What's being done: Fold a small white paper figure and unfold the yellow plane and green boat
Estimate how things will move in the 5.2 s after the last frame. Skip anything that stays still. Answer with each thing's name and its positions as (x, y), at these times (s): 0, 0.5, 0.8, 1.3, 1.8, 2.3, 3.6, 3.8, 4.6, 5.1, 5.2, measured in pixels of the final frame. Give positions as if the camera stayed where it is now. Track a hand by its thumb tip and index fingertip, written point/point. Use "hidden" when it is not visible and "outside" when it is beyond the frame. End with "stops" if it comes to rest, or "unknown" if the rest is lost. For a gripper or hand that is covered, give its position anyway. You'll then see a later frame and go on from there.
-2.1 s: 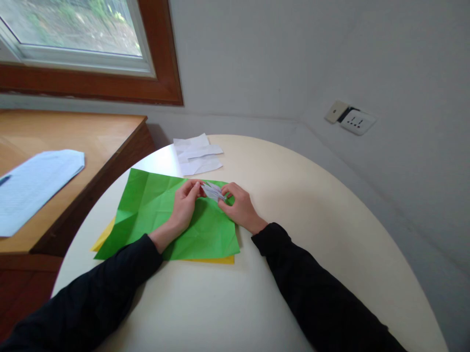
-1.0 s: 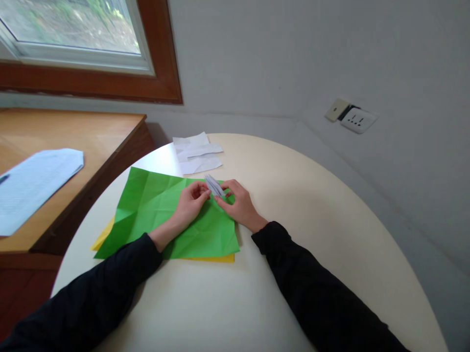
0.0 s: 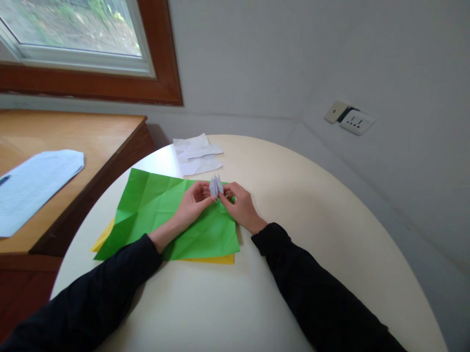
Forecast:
left hand: (217, 196)/(212, 189) (215, 193)/(210, 189) (214, 192)/(208, 189) (216, 194)/(210, 187) (216, 194)/(218, 194) (214, 196)/(212, 195) (211, 189)/(208, 188) (211, 189)/(209, 188) (216, 196)/(217, 190) stops
right hand: (220, 194)/(219, 194) (218, 194)/(222, 182) (217, 196)/(217, 186) (218, 196)/(215, 183) (219, 196)/(216, 179) (222, 194)/(213, 184) (221, 199)/(219, 203) (221, 199)/(218, 203) (220, 193)/(216, 191) (220, 193)/(226, 188) (220, 192)/(232, 184)

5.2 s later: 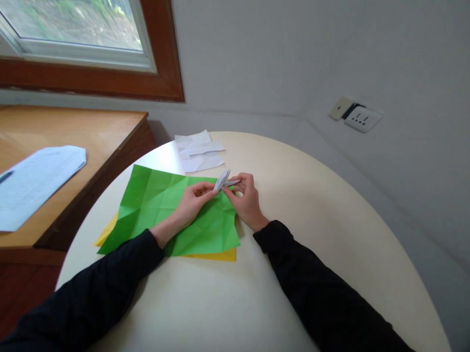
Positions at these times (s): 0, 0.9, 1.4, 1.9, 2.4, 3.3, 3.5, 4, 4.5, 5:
small white folded paper figure: (222, 182) (219, 181) (217, 182) (217, 182) (213, 183) (217, 192) (217, 191) (218, 191) (217, 188) (222, 185)
left hand: (219, 191)/(219, 189) (217, 189)/(215, 189) (216, 190)/(211, 180) (213, 185)/(212, 183) (220, 191)/(217, 189) (219, 192)/(208, 177) (218, 193)/(207, 180) (217, 192)/(218, 190) (217, 190)/(211, 186) (220, 192)/(219, 190)
right hand: (223, 188)/(234, 181) (220, 192)/(223, 192) (218, 191)/(228, 187) (217, 193)/(225, 185) (219, 195)/(215, 190) (217, 194)/(222, 183) (217, 193)/(219, 189) (218, 193)/(215, 186) (223, 189)/(222, 199) (220, 192)/(225, 197)

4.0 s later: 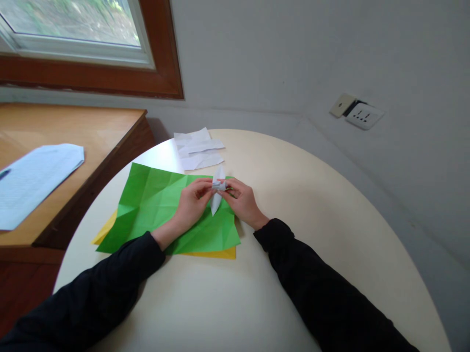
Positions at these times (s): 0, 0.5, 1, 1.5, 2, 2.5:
right hand: (217, 191)/(215, 184) (223, 187)/(222, 197) (220, 190)/(225, 195) (215, 194)/(223, 191) (215, 195)/(216, 181) (215, 198)/(216, 189)

